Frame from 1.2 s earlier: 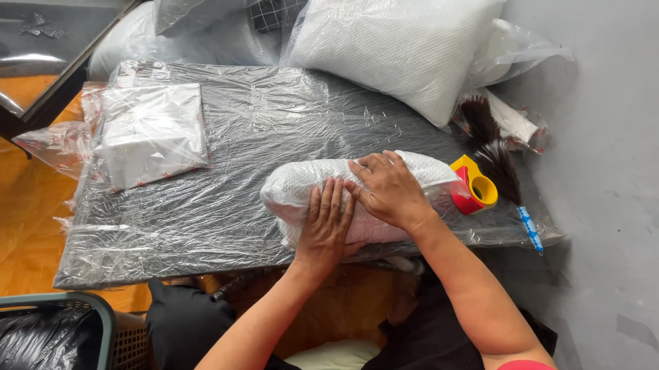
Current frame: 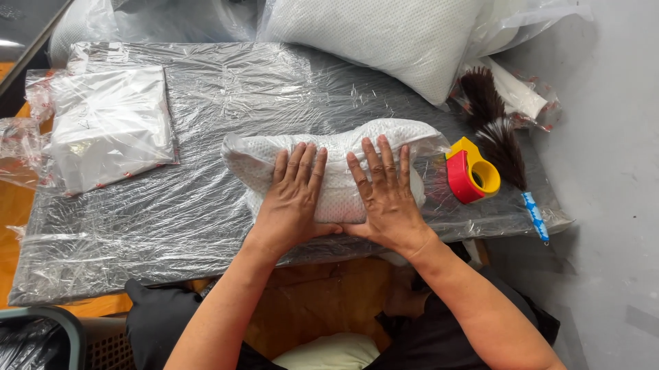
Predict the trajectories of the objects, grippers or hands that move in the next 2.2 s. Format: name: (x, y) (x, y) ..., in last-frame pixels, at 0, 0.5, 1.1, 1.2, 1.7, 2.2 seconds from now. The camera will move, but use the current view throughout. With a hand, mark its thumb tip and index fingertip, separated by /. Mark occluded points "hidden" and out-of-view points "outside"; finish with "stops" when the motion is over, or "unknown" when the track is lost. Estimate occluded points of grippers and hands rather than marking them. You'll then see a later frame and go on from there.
rolled white pillow in clear plastic wrap: (335, 177) (332, 178) (334, 187) (334, 187) (334, 188) (315, 181)
left hand: (341, 239)/(323, 151) (335, 236)/(323, 154) (335, 245)/(329, 176) (335, 246)/(329, 176) (351, 244)/(329, 175) (247, 177)/(220, 215)
right hand: (338, 225)/(346, 154) (335, 226)/(348, 156) (326, 175)/(329, 151) (325, 173)/(331, 149) (518, 152)/(506, 136) (514, 361)/(527, 369)

